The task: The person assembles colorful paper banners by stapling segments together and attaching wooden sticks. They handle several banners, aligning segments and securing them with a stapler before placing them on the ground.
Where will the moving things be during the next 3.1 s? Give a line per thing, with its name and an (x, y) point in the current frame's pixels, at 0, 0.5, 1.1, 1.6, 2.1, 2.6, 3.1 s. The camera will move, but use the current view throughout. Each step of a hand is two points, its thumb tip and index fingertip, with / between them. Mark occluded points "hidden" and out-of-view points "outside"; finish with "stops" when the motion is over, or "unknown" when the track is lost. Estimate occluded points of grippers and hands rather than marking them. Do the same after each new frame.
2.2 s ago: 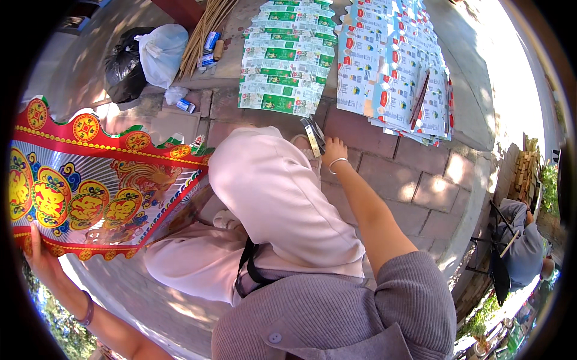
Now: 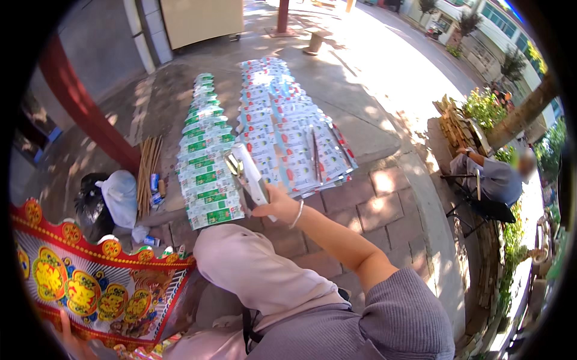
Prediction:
white plier stapler: (250, 178) (159, 168) (139, 188) (141, 194) (149, 197) (189, 200) (209, 237)
red and gold paper banner: (99, 283) (74, 277) (81, 276) (85, 276) (88, 277) (86, 294) (91, 301)
left hand: (64, 314)/(55, 302) (62, 304)/(58, 297) (63, 299)/(57, 291) stops
right hand: (254, 213)/(247, 191) (192, 160)/(148, 149) (156, 164)/(112, 167) (156, 179)/(125, 173) (159, 182)/(129, 177) (199, 183)/(176, 181) (210, 204)/(188, 214)

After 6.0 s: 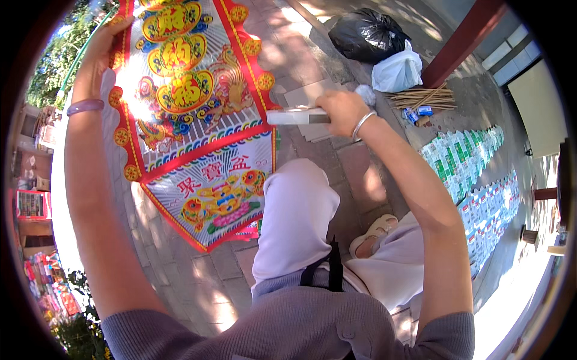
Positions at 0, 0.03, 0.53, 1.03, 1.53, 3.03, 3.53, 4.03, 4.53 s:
white plier stapler: (298, 117) (292, 122) (267, 154) (334, 137) (458, 234) (451, 250) stops
red and gold paper banner: (185, 94) (187, 100) (237, 148) (232, 142) (245, 98) stops
red and gold paper banner with green backing: (455, 160) (455, 160) (455, 160) (455, 160) (455, 160) (455, 160) (455, 160) (455, 160) (434, 173)
left hand: (133, 21)/(138, 20) (137, 28)/(141, 28) (244, 193)/(232, 179) (243, 197)/(234, 189) (280, 116)/(282, 106) (417, 209)/(429, 184) (417, 206)/(431, 183) stops
right hand: (329, 121)/(323, 111) (321, 124)/(315, 115) (285, 155)/(285, 151) (350, 155)/(353, 147) (447, 241)/(454, 246) (423, 205)/(420, 197) stops

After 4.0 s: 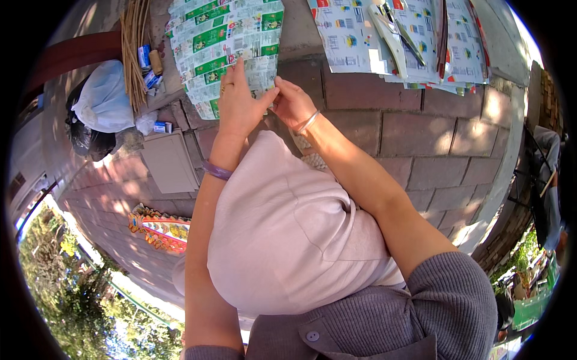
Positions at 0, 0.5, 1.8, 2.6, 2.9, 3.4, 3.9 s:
red and gold paper banner with green backing: (227, 45) (227, 47) (227, 49) (221, 34) (141, 35) outside outside
left hand: (273, 92)/(238, 58) (271, 90)/(236, 59) (271, 91)/(243, 65) (247, 79)/(243, 79) (106, 85)/(106, 83) (174, 110)/(177, 107) (218, 103)/(216, 100)
right hand: (276, 78)/(267, 80) (278, 77)/(267, 79) (277, 76)/(276, 72) (282, 72)/(285, 71) (292, 61)/(295, 56) (291, 64)/(284, 57) (306, 38)/(292, 44)

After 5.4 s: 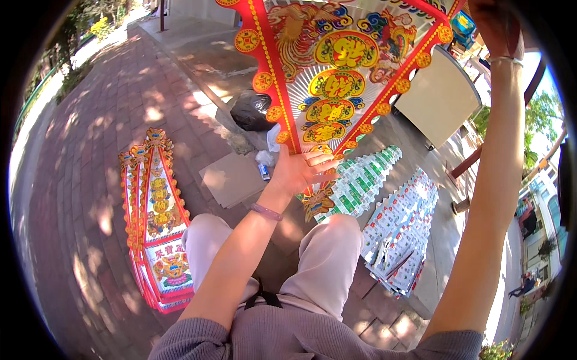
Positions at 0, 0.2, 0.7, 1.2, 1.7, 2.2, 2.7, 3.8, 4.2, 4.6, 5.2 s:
red and gold paper banner with green backing: (343, 67) (352, 60) (301, 111) (239, 109) (285, 180) (274, 187) (275, 188) (283, 208) (299, 178) (322, 161) (324, 158)
left hand: (279, 137)/(323, 149) (238, 131)/(277, 122) (168, 82)/(186, 77) (116, 29)/(127, 21) (265, 200)/(267, 186) (262, 184)/(260, 173) (259, 175)/(258, 161) (254, 186)/(253, 178) (281, 163)/(273, 134) (308, 140)/(307, 130) (311, 138)/(311, 123)

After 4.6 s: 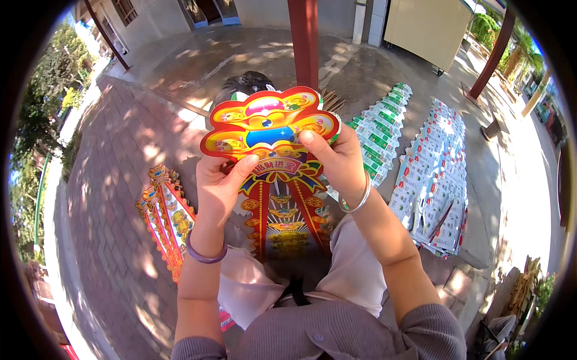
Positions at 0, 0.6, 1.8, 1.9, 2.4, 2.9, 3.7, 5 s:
red and gold paper banner with green backing: (279, 180) (276, 183) (278, 188) (279, 189) (274, 191) (265, 183) (272, 186) (272, 187)
left hand: (253, 160)/(250, 145) (253, 159)/(246, 139) (257, 155)/(260, 136) (264, 159)/(265, 138) (263, 163)/(265, 140) (252, 168)/(253, 155) (256, 172)/(254, 162) (255, 172)/(255, 163)
right hand: (298, 139)/(295, 118) (297, 116)/(299, 95) (303, 113)/(309, 102) (302, 112)/(307, 102) (295, 113)/(302, 102) (286, 145)/(286, 123) (300, 160)/(306, 159) (299, 160)/(298, 153)

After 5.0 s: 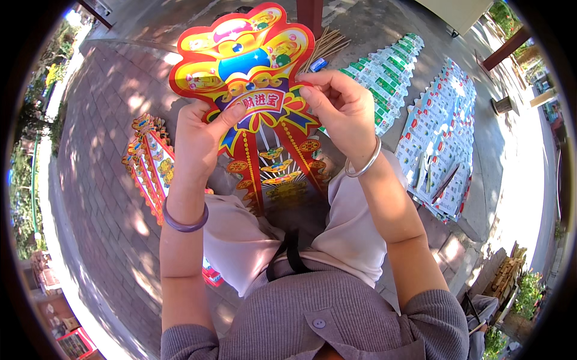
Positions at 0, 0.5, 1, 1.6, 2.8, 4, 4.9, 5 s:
left hand: (242, 107)/(243, 95) (240, 106)/(242, 94) (248, 108)/(248, 98) (240, 107)/(241, 94) (254, 125)/(253, 109) (239, 117)/(235, 100) stops
right hand: (303, 91)/(301, 83) (295, 99)/(295, 80) (306, 65)/(312, 55) (296, 97)/(296, 73) (309, 81)/(305, 73) (304, 105)/(312, 107) (303, 104)/(302, 98) (303, 106)/(301, 100)

